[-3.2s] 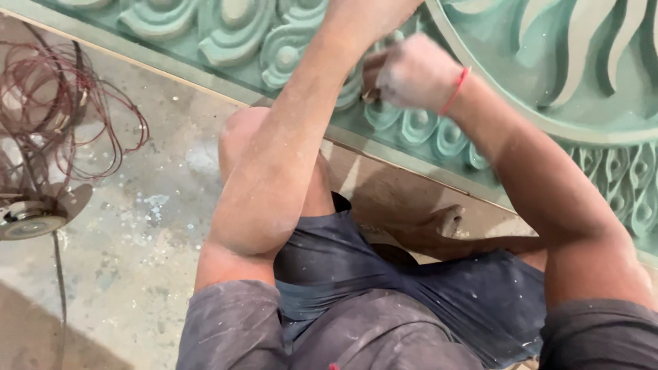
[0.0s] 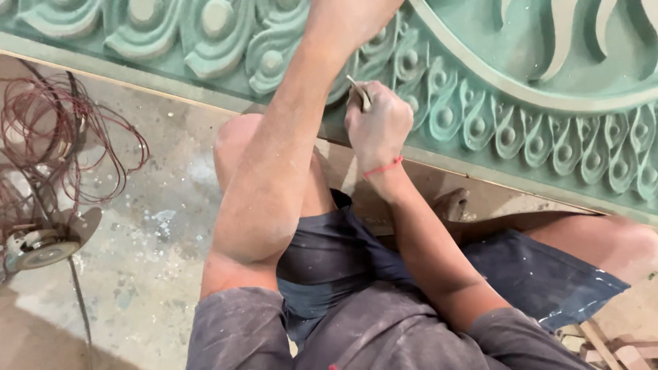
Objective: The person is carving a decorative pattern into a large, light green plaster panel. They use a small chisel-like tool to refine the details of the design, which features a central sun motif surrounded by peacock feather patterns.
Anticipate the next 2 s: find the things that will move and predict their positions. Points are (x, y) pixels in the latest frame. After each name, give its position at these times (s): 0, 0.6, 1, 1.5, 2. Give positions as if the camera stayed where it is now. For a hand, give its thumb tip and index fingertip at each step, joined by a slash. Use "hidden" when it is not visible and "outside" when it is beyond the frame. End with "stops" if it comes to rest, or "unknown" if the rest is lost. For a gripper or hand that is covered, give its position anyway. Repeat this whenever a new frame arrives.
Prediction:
small flat pale carving tool: (361, 95) (383, 68) (417, 97) (393, 130) (360, 130)
right hand: (360, 94)/(359, 84) (382, 66)/(382, 64) (409, 91)/(409, 87) (384, 134)/(391, 120) (358, 136)/(360, 123)

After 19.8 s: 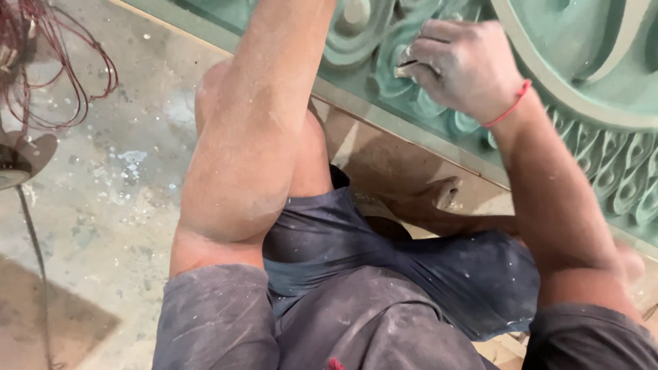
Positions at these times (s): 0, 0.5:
right hand: (410, 67)/(420, 62) (426, 64)/(424, 67)

